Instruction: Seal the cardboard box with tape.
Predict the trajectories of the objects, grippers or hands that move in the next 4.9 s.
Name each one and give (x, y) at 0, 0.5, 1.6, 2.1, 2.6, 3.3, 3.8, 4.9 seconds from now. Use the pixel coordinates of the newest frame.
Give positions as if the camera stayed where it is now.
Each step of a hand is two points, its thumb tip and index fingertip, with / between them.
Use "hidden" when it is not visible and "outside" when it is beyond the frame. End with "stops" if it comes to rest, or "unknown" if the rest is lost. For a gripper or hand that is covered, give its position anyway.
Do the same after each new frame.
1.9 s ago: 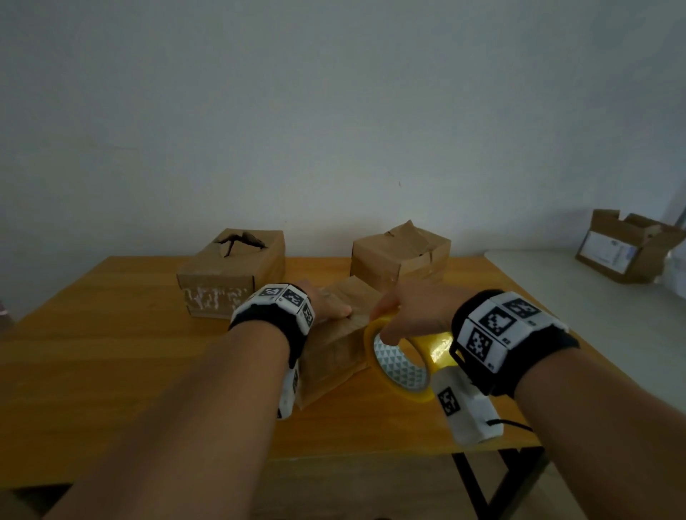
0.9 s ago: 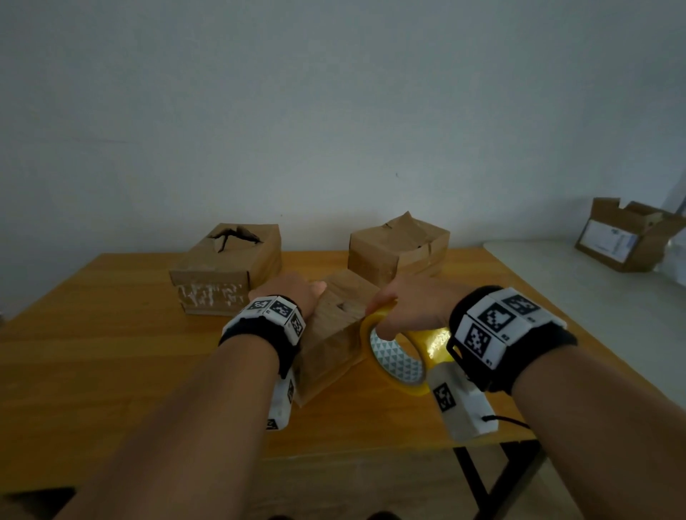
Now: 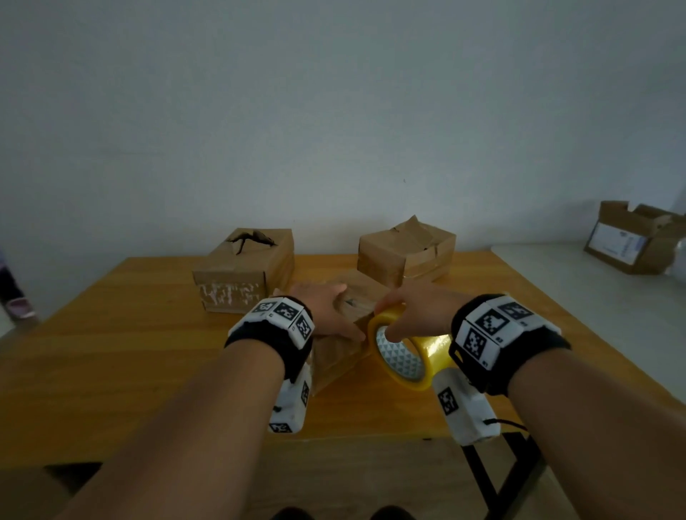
small taped cardboard box with shipping label: (343, 327) (339, 331) (327, 326) (321, 322) (323, 319) (329, 314) (336, 338) (340, 355)
yellow roll of packing tape: (407, 350) (406, 348) (334, 255) (380, 303) (384, 337) (374, 336) (357, 275) (359, 283)
left hand: (364, 333)/(342, 282) (348, 349)/(353, 292) (326, 330)/(311, 281) (326, 321)/(301, 263) (326, 324)/(331, 264) (360, 300)/(329, 274) (331, 287)/(324, 286) (365, 349)/(335, 318)
right hand: (381, 333)/(371, 306) (380, 334)/(369, 307) (335, 243)/(337, 202) (358, 282)/(350, 256) (359, 318)/(346, 293) (362, 342)/(379, 296) (347, 261)/(361, 227) (365, 275)/(350, 229)

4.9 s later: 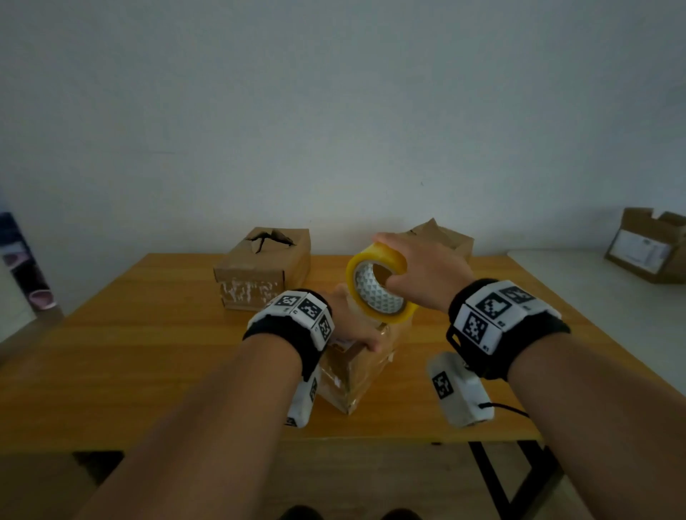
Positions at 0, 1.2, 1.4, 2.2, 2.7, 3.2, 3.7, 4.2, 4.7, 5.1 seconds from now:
small taped cardboard box with shipping label: (359, 356) (362, 341) (361, 343) (358, 322) (363, 326) (362, 331) (350, 325) stops
yellow roll of packing tape: (381, 284) (429, 354) (429, 354) (381, 259) (375, 259) (373, 262) (415, 314) (415, 319) stops
left hand: (385, 350)/(354, 318) (386, 343)/(354, 287) (385, 348)/(360, 285) (375, 309)/(362, 296) (378, 333)/(347, 292) (375, 331)/(356, 301) (361, 321)/(337, 302) (374, 281)/(348, 294) (364, 278)/(344, 278) (379, 295)/(355, 262)
right hand: (387, 277)/(372, 231) (415, 339)/(395, 307) (415, 338)/(394, 305) (375, 256)/(394, 206) (376, 256)/(388, 205) (376, 257)/(382, 208) (411, 294)/(392, 279) (408, 312)/(391, 271) (409, 317)/(392, 274) (409, 319)/(391, 276)

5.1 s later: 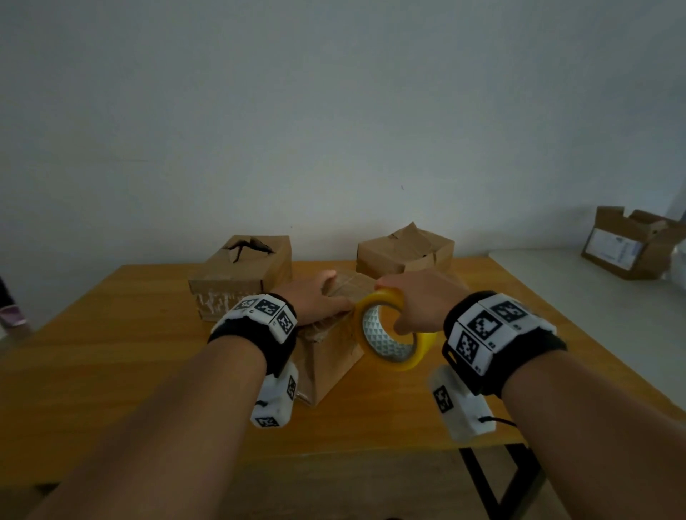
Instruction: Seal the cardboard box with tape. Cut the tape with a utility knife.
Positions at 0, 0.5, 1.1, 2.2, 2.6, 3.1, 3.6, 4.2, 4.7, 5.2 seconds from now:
small taped cardboard box with shipping label: (332, 335) (334, 329) (342, 293) (367, 292) (367, 297) stops
yellow roll of packing tape: (393, 329) (382, 347) (364, 331) (342, 333) (342, 330) (337, 330) (338, 330) (337, 331) stops
black and yellow utility knife: (502, 309) (502, 309) (502, 309) (502, 309) (502, 314) (502, 319) (478, 309) (459, 307) (453, 295) (389, 272)
left hand: (358, 302)/(335, 269) (355, 316)/(333, 266) (340, 280)/(328, 284) (361, 297)/(364, 309) (362, 298)/(354, 305) (361, 301)/(356, 317) (366, 299)/(356, 313) (362, 299)/(356, 313) (347, 297)/(347, 301) (343, 300)/(339, 308)
right hand: (389, 326)/(371, 282) (392, 354)/(381, 295) (370, 328)/(371, 325) (373, 307)/(376, 262) (397, 267)/(408, 259) (480, 336)/(487, 344) (451, 338)/(473, 327) (459, 333)/(462, 318) (449, 298)/(440, 289) (382, 289)/(370, 267)

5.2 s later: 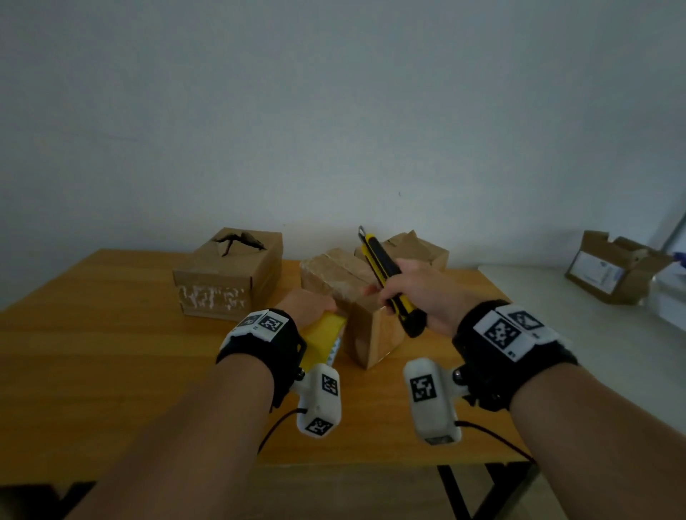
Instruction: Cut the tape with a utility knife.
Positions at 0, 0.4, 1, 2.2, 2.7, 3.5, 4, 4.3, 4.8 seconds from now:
small taped cardboard box with shipping label: (356, 302) (356, 302) (356, 302) (356, 302) (356, 302) (352, 309) (344, 310) (351, 305) (355, 298)
yellow roll of packing tape: (325, 340) (322, 340) (321, 340) (328, 342) (327, 343) (291, 335) (275, 325) (280, 331) (301, 321)
black and yellow utility knife: (390, 281) (390, 288) (387, 280) (351, 295) (357, 303) (398, 262) (348, 267) (381, 260) (408, 255)
left hand: (335, 304)/(331, 312) (333, 306)/(327, 304) (334, 307)/(324, 306) (340, 305)/(341, 316) (332, 308)/(327, 305) (307, 296)/(289, 304) (295, 283)/(288, 290) (299, 290)/(299, 298) (325, 274)/(317, 284)
right hand: (379, 296)/(368, 273) (387, 277)/(379, 268) (384, 275)/(379, 276) (370, 296)/(379, 300) (374, 301)/(382, 305) (387, 287)/(404, 279) (360, 290)/(374, 278) (366, 295)/(395, 281) (380, 273)/(420, 273)

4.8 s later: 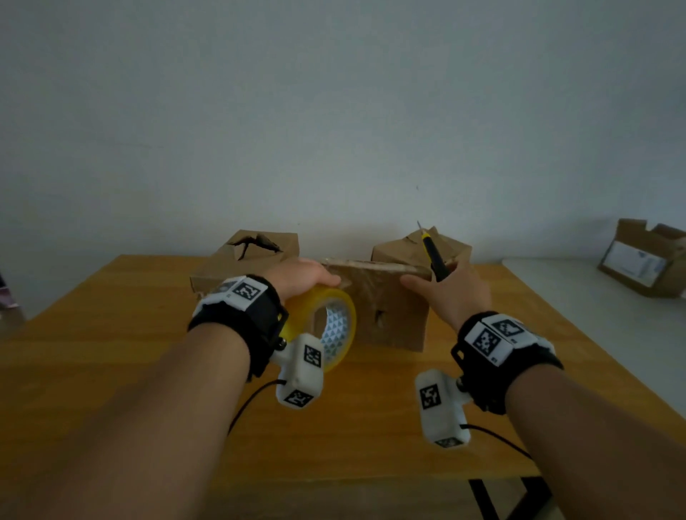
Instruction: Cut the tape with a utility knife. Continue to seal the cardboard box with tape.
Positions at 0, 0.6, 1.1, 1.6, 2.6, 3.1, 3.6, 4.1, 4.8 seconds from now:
small taped cardboard box with shipping label: (377, 303) (355, 313) (361, 330) stops
yellow roll of packing tape: (320, 327) (294, 321) (293, 306) (298, 327) (363, 235) (358, 274) (379, 276) (417, 281) (412, 289)
black and yellow utility knife: (434, 257) (418, 286) (443, 333) (463, 350) stops
left hand: (345, 278)/(336, 288) (321, 276)/(307, 284) (304, 257)/(302, 276) (312, 278)/(309, 295) (356, 188)/(350, 184) (318, 245)/(316, 245) (302, 249)/(303, 249) (287, 274)/(286, 275) (299, 292)/(287, 293)
right hand: (402, 275)/(444, 273) (397, 303)/(412, 319) (440, 342)/(466, 348) (385, 284)/(394, 263) (355, 275)/(369, 250) (340, 271)/(361, 242) (368, 273)/(371, 250) (407, 277)/(387, 246) (387, 276)/(367, 258)

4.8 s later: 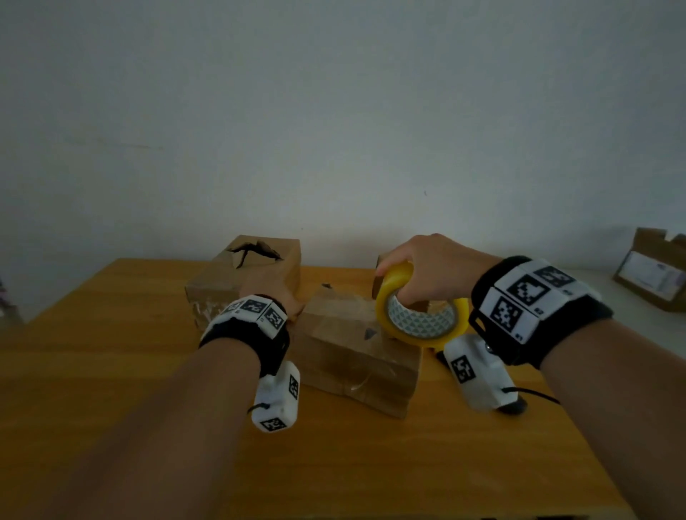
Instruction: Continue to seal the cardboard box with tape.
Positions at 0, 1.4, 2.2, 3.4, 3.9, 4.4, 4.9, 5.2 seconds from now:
small taped cardboard box with shipping label: (354, 350) (379, 377) (396, 396) (423, 410) (435, 350) (386, 338) (356, 342) (350, 353)
yellow roll of packing tape: (421, 307) (483, 363) (478, 369) (479, 384) (469, 290) (424, 242) (439, 293) (419, 298)
left hand: (300, 304)/(287, 305) (327, 300)/(331, 301) (427, 344)/(352, 294) (413, 404)/(444, 337) (425, 354)/(440, 282) (390, 312)/(383, 251) (345, 319)/(338, 247) (327, 282)/(324, 265)
right hand: (395, 292)/(373, 271) (460, 334)/(439, 310) (469, 337)/(469, 338) (470, 360)/(464, 347) (486, 285)/(491, 265) (426, 262)/(428, 267) (464, 289)/(467, 266) (441, 295)/(447, 283)

